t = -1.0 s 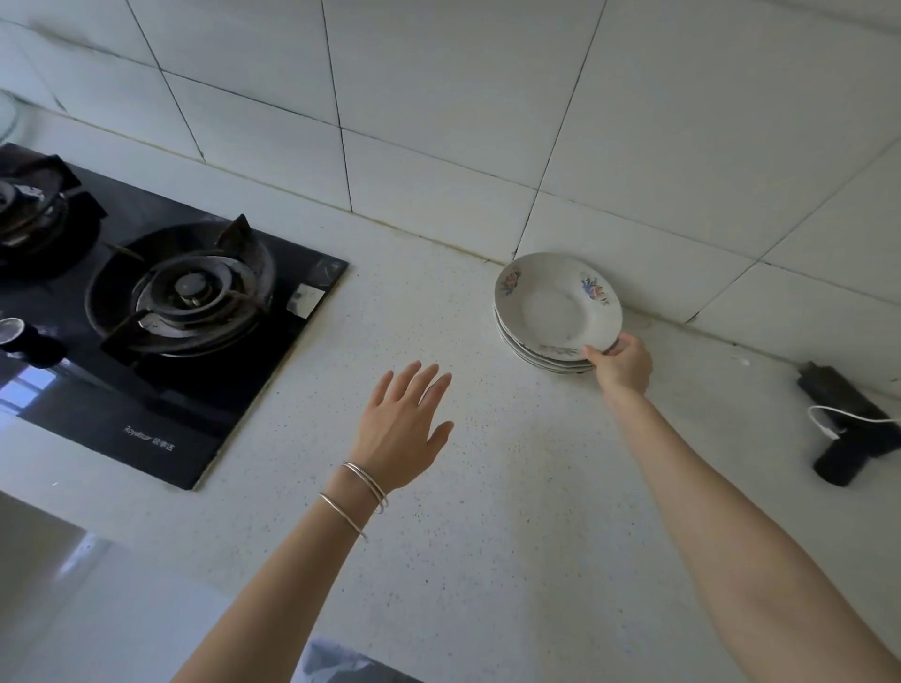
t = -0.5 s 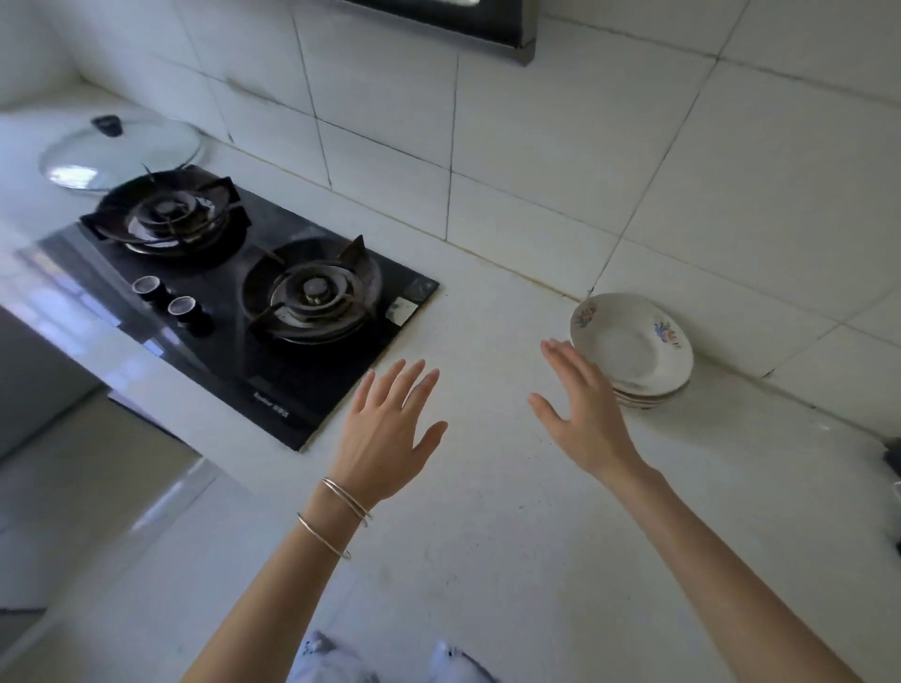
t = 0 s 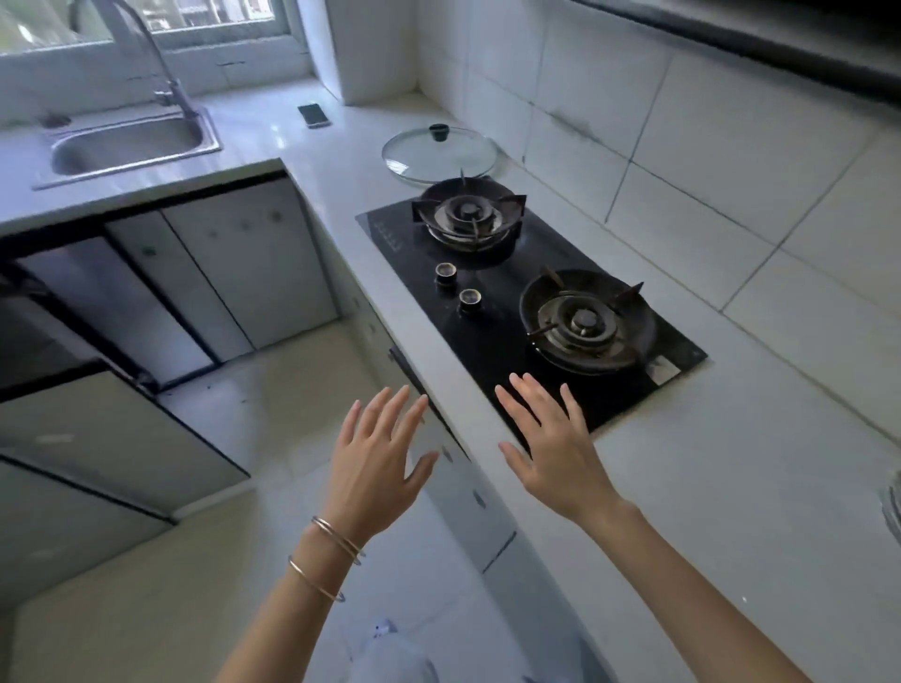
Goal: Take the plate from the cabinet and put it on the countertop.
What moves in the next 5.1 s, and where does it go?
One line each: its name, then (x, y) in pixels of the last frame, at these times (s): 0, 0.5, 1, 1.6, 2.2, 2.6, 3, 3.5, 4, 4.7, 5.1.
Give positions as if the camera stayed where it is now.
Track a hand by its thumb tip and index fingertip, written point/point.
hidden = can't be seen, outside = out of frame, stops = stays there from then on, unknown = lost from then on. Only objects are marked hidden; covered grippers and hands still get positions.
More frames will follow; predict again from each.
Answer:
white plate with floral pattern: hidden hidden hidden (81, 456) (81, 456) (81, 456) (81, 456) (81, 456) (81, 456) (88, 452) (119, 432)
left hand: (434, 450)/(420, 405) (205, 399)/(194, 370) (150, 306)/(135, 298) (94, 272)/(76, 276) (20, 255)/outside (11, 237)/outside (67, 318)/(50, 334) (110, 405)/(94, 419) (131, 429)/(114, 439) (133, 442)/(116, 451) (151, 433)/(135, 442)
right hand: (504, 441)/(502, 389) (276, 375)/(267, 335) (211, 283)/(189, 257) (143, 245)/(106, 226) (41, 229)/(3, 217) (38, 238)/outside (70, 301)/(40, 300) (110, 384)/(87, 385) (122, 420)/(104, 423) (125, 446)/(120, 447) (141, 424)/(144, 427)

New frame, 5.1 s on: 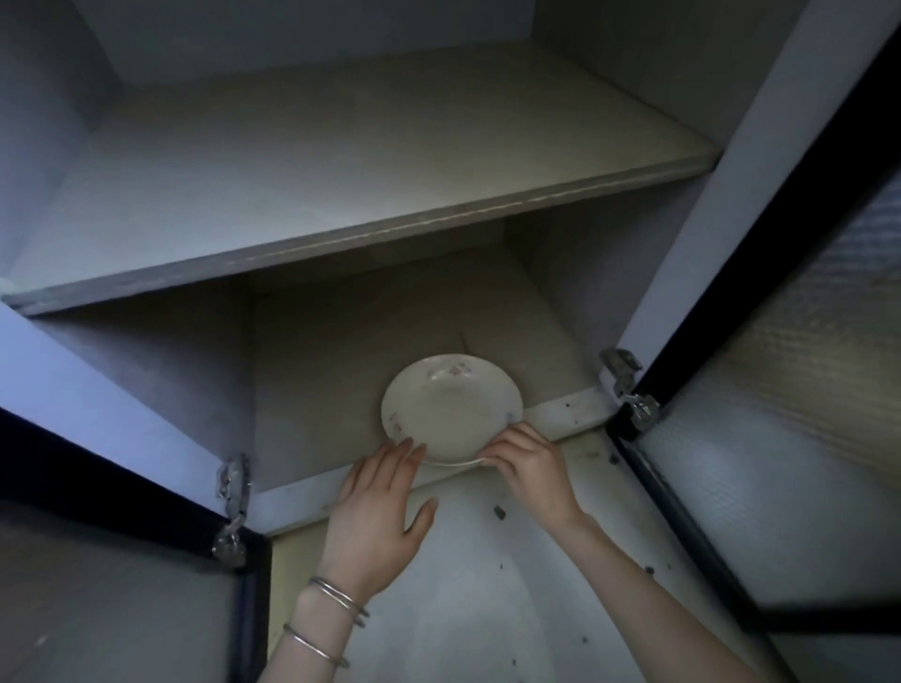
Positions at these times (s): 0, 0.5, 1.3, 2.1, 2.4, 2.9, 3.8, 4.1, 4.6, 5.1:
white plate with floral pattern: (452, 408) (461, 432) (544, 384) hidden hidden hidden hidden hidden hidden hidden
left hand: (431, 499)/(419, 454) (440, 525)/(427, 479) (471, 470)/(448, 377) unknown
right hand: (482, 452)/(480, 456) (491, 484)/(490, 486) (576, 430)/(572, 406) unknown

